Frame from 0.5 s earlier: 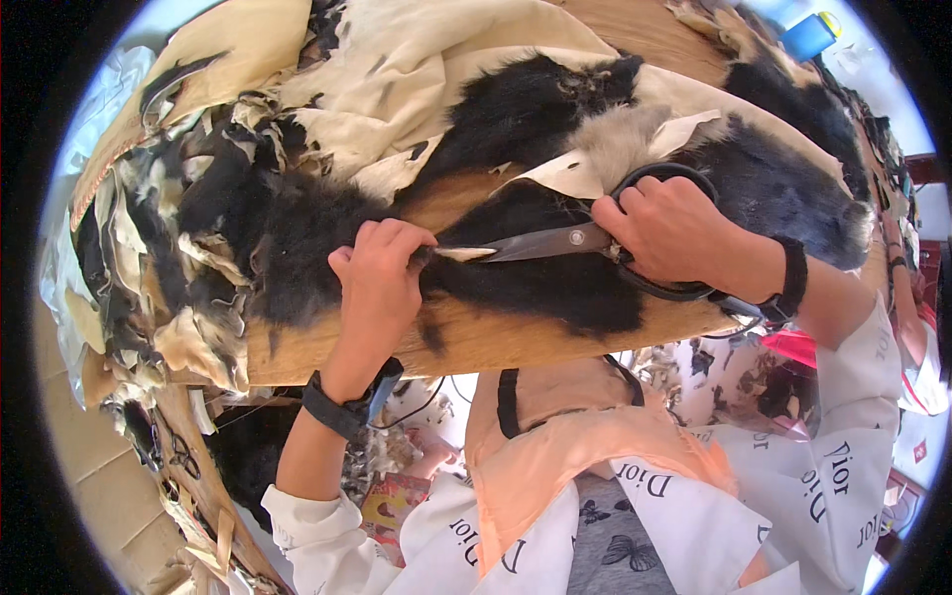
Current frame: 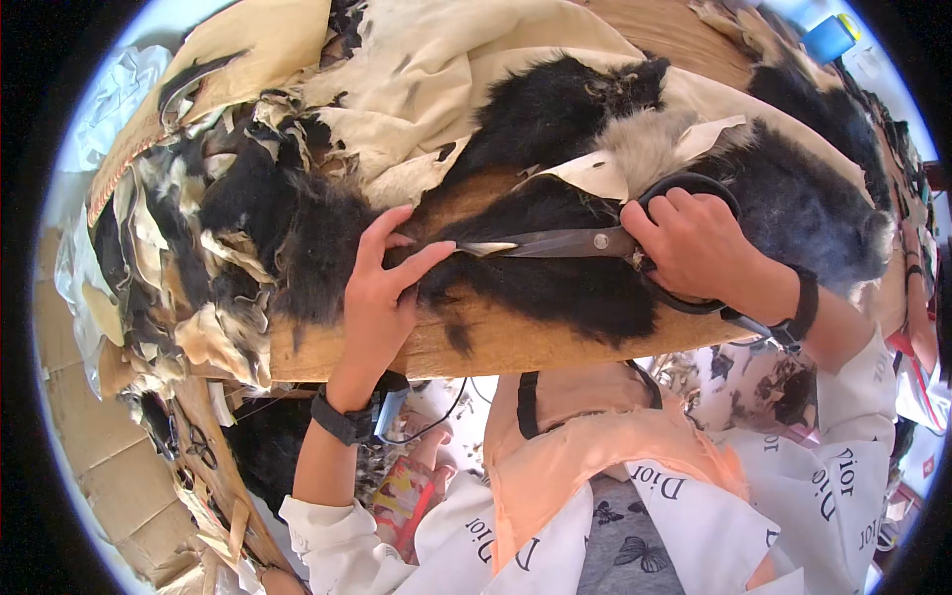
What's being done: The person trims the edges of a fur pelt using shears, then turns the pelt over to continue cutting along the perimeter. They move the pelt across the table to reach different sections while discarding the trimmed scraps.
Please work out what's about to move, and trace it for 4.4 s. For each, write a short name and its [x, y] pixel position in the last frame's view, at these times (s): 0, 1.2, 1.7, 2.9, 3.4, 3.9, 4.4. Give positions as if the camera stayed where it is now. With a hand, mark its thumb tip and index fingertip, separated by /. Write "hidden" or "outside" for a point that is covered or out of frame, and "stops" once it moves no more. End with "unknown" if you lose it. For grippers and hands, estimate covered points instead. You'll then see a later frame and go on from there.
large black-handled shears: [602, 241] [601, 241] [580, 248] [548, 250] [537, 260] [528, 253] [512, 255]
black fur pelt: [513, 274] [516, 273] [504, 279] [492, 274] [484, 279] [473, 275] [471, 277]
left hand: [416, 276]/[436, 236] [392, 279]/[403, 269] [403, 293]/[418, 290] [389, 281]/[399, 284] [385, 282]/[398, 279] [374, 269]/[379, 242] [378, 264]/[378, 247]
right hand: [648, 250]/[643, 219] [644, 247]/[640, 224] [606, 272]/[620, 228] [571, 278]/[595, 237] [571, 279]/[586, 249] [558, 275]/[575, 244] [552, 273]/[561, 246]

